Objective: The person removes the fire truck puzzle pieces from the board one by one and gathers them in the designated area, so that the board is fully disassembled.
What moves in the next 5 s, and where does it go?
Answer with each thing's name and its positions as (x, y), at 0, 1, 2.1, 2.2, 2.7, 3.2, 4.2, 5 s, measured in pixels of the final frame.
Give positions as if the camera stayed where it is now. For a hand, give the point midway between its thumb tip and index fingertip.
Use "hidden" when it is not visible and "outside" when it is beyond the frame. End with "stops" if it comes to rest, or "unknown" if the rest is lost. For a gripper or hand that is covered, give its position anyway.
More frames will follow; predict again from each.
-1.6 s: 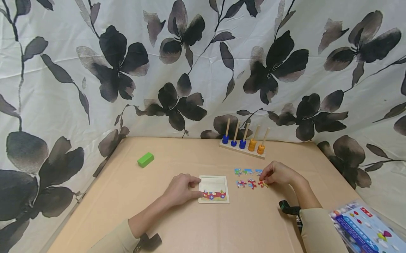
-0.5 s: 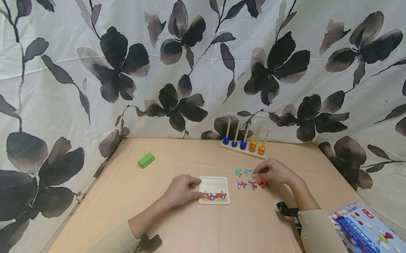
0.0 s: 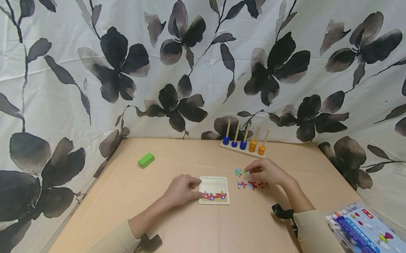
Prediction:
right hand: (247, 175) (227, 181) (208, 194) (207, 195) (205, 198) (206, 198) (206, 198) (205, 194)

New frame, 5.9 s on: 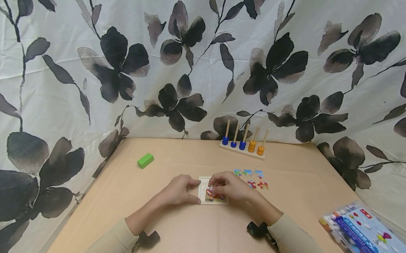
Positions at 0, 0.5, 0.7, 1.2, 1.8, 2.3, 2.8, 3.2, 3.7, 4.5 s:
red and white striped puzzle piece: (209, 194) (216, 194) (219, 194) (230, 190) (238, 190) (241, 193) (242, 195) stops
right hand: (209, 190) (216, 190) (219, 190) (229, 186) (238, 187) (242, 189) stops

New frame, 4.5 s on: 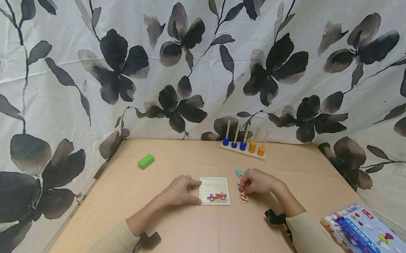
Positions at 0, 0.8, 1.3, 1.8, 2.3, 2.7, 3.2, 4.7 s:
right hand: (242, 194) (234, 185) (227, 183) (218, 189) (213, 194) (212, 197) stops

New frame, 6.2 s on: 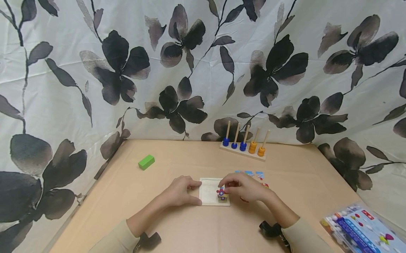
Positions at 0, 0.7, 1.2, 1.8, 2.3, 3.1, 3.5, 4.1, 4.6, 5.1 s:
red puzzle piece with wheel: (222, 193) (238, 190) (244, 191) (252, 194) (255, 198) stops
right hand: (221, 190) (236, 188) (242, 189) (251, 192) (254, 195) (253, 196) (253, 197) (252, 195) (248, 188) (235, 186)

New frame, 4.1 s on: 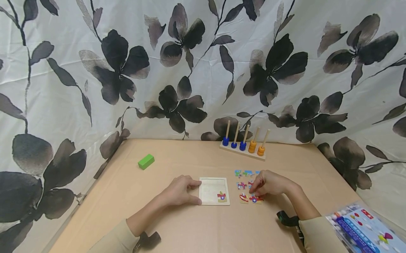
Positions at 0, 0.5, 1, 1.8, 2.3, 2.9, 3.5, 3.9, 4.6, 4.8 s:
right hand: (252, 195) (248, 188) (235, 186) (223, 194) (220, 198) (219, 200) (219, 200) (219, 199) (221, 194) (224, 192)

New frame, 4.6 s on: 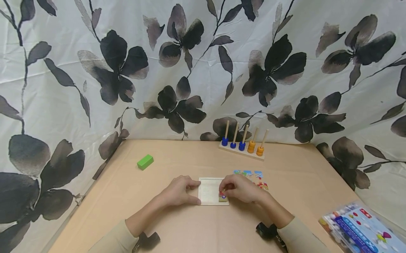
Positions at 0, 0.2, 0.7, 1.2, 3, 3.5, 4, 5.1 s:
red and yellow puzzle piece with wheel: (223, 195) (225, 195) (230, 192) (239, 189) (266, 195) (268, 197) stops
right hand: (221, 195) (223, 192) (228, 191) (239, 187) (264, 193) (265, 196) stops

